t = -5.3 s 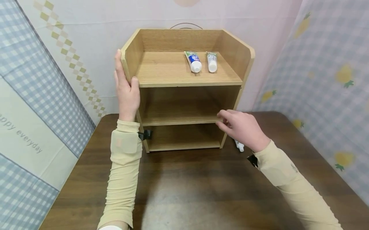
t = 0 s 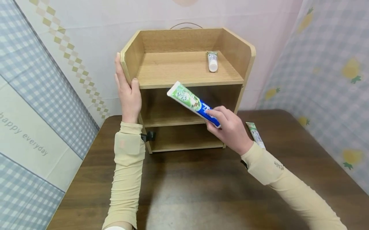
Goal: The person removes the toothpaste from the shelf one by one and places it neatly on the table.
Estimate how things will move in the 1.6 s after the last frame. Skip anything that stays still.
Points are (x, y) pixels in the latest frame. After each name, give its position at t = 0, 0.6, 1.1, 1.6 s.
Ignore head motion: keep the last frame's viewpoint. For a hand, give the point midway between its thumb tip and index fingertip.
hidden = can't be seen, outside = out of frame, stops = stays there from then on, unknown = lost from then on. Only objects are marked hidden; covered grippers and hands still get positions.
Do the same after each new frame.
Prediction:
blue and green toothpaste tube: (195, 105) (206, 122) (222, 138) (238, 139)
right hand: (208, 116) (219, 133) (234, 147) (251, 148)

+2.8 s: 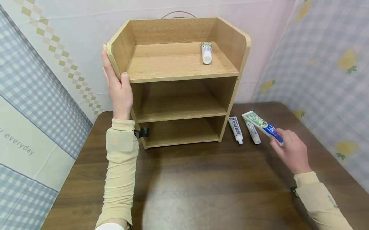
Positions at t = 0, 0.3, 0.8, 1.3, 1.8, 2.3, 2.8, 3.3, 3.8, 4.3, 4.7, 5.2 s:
blue and green toothpaste tube: (264, 127) (268, 126) (273, 128) (269, 128) (268, 128) (267, 128) (266, 125) (264, 126) (269, 136) stops
right hand: (275, 135) (277, 133) (280, 132) (275, 137) (273, 137) (272, 134) (270, 131) (271, 132) (268, 122) (253, 103) (232, 87) (210, 63)

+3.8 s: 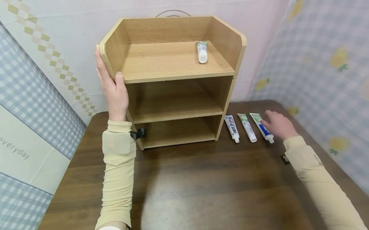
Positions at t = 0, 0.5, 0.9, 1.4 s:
right hand: (264, 120) (248, 102) (228, 87) (206, 62)

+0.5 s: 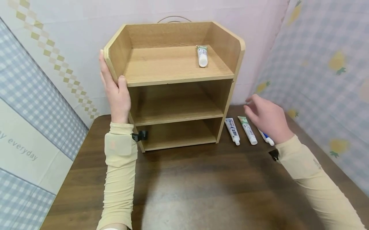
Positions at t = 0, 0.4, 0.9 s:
right hand: (248, 104) (228, 89) (207, 66)

